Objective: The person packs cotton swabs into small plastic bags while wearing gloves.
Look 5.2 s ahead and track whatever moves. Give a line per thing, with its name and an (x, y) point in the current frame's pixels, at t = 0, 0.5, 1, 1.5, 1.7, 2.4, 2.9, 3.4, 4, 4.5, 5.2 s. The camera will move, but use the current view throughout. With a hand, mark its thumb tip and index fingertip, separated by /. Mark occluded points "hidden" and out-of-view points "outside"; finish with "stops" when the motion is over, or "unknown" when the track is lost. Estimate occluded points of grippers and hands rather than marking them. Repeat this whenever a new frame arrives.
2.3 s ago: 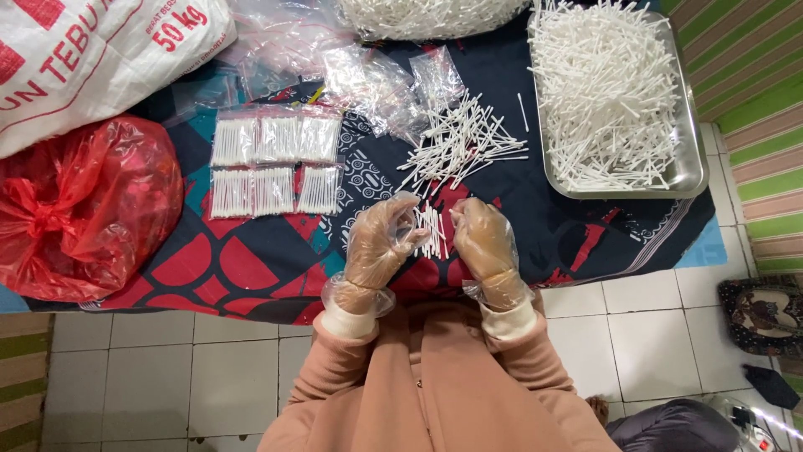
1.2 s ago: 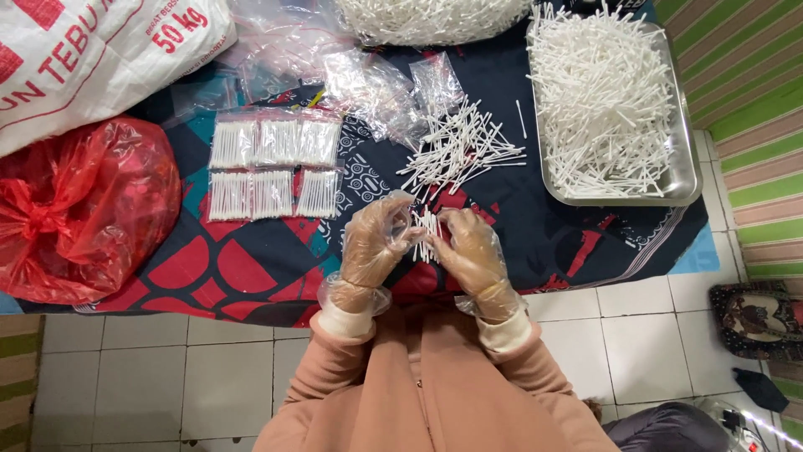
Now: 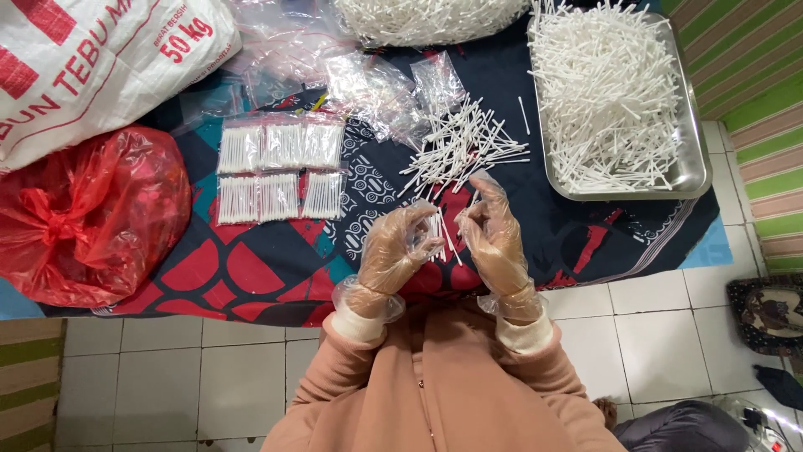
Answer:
small clear plastic bag: (422, 235) (433, 243) (396, 228) (397, 227) (403, 231) (409, 231) (380, 224) (418, 238) (381, 227) (381, 230) (395, 237)
white cotton swab: (469, 211) (440, 234) hidden hidden hidden hidden hidden hidden hidden hidden hidden
white cotton swab: hidden hidden hidden (456, 213) (472, 224) hidden hidden hidden hidden hidden hidden
left hand: (447, 242)/(435, 207) (459, 251)/(452, 214) (424, 231)/(408, 203) (421, 229)/(408, 205) (427, 230)/(415, 204) (434, 232)/(422, 203) (406, 226)/(389, 199) (445, 248)/(431, 210) (407, 235)/(391, 203) (408, 236)/(390, 206) (419, 242)/(407, 212)
right hand: (465, 218)/(475, 185) (450, 228)/(454, 225) (441, 229)/(445, 218) (457, 221)/(457, 200) (477, 208)/(479, 193) (445, 216)/(447, 207) (444, 221)/(454, 226) (463, 222)/(470, 219) (439, 226)/(441, 218) (424, 226)/(437, 226) (434, 227)/(438, 226)

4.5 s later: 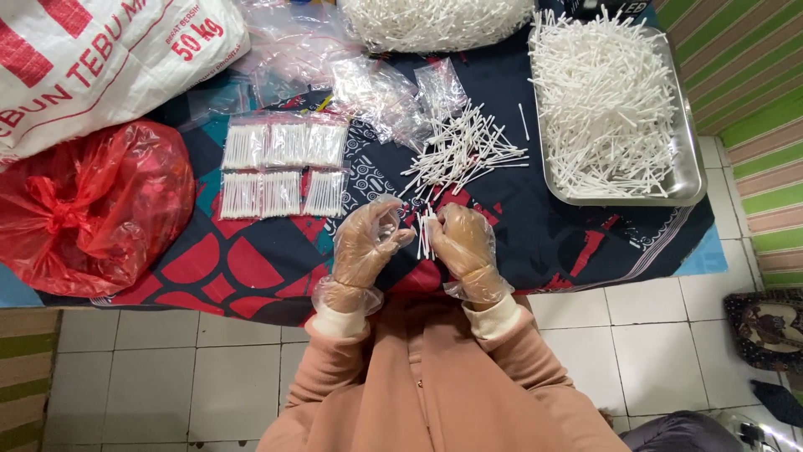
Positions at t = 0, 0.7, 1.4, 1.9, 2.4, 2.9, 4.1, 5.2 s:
small clear plastic bag: (389, 226) (402, 233) (419, 238) (435, 248) (436, 245) (392, 229) (417, 246) (409, 235)
white cotton swab: hidden (435, 221) (479, 229) (460, 235) (446, 238) hidden hidden hidden
left hand: (415, 233)/(399, 203) (426, 239)/(415, 209) (445, 246)/(437, 213) (464, 259)/(456, 221) (459, 254)/(455, 226) (417, 232)/(405, 206) (450, 249)/(449, 222) (431, 244)/(424, 213)
right hand: (430, 225)/(442, 226) (440, 226)/(444, 226) (481, 210)/(491, 205) (484, 226)/(498, 226) (446, 232)/(455, 234) (442, 233)/(445, 228) (418, 246)/(422, 240) (464, 214)/(463, 206)

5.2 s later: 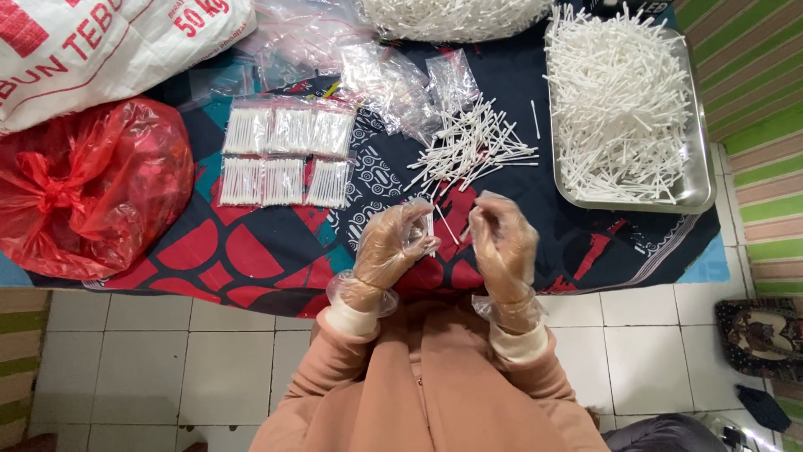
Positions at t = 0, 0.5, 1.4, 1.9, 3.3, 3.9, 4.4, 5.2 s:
small clear plastic bag: (417, 231) (423, 240) (413, 230) (433, 238) (409, 223) (427, 231) (416, 227) (416, 224)
white cotton swab: hidden hidden (457, 223) (440, 229) hidden hidden hidden hidden
left hand: (439, 241)/(433, 209) (445, 249)/(445, 218) (439, 238)/(430, 208) (462, 249)/(456, 210) (434, 233)/(423, 202) (457, 230)/(450, 211) (444, 240)/(434, 209) (443, 231)/(430, 202)
right hand: (476, 213)/(475, 205) (434, 232)/(430, 235) (460, 210)/(461, 194) (447, 224)/(455, 224) (457, 199)/(458, 188) (435, 222)/(442, 220) (428, 225)/(427, 214) (431, 213)/(430, 209)

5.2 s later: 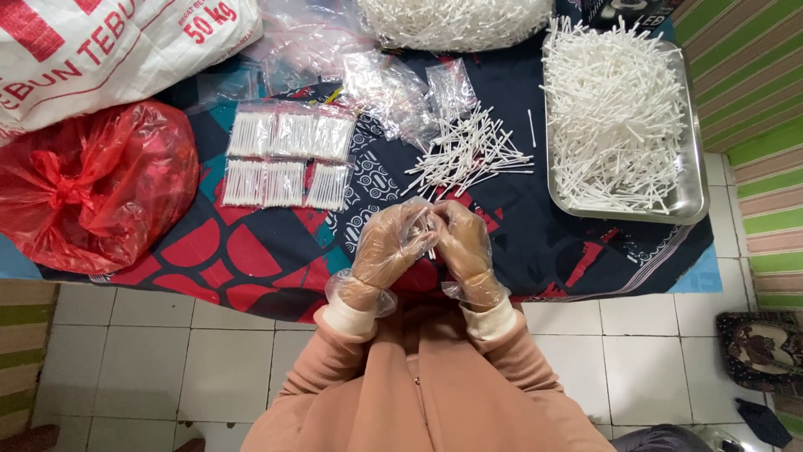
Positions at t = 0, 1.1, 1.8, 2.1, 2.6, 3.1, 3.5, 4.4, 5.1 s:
small clear plastic bag: (415, 230) (428, 242) (419, 238) (412, 234) (409, 232) (416, 241) (427, 248) (403, 232) (411, 232)
left hand: (441, 237)/(430, 208) (459, 256)/(449, 221) (444, 238)/(438, 213) (435, 238)/(430, 211) (432, 240)/(424, 213) (441, 249)/(434, 218) (451, 255)/(448, 225) (425, 231)/(418, 206) (435, 238)/(428, 213)
right hand: (431, 219)/(431, 216) (438, 231)/(436, 234) (427, 231)/(428, 235) (436, 228)/(440, 214) (437, 230)/(440, 234) (450, 218)/(466, 193) (492, 223)/(497, 220) (436, 234)/(445, 227) (462, 217)/(466, 190)

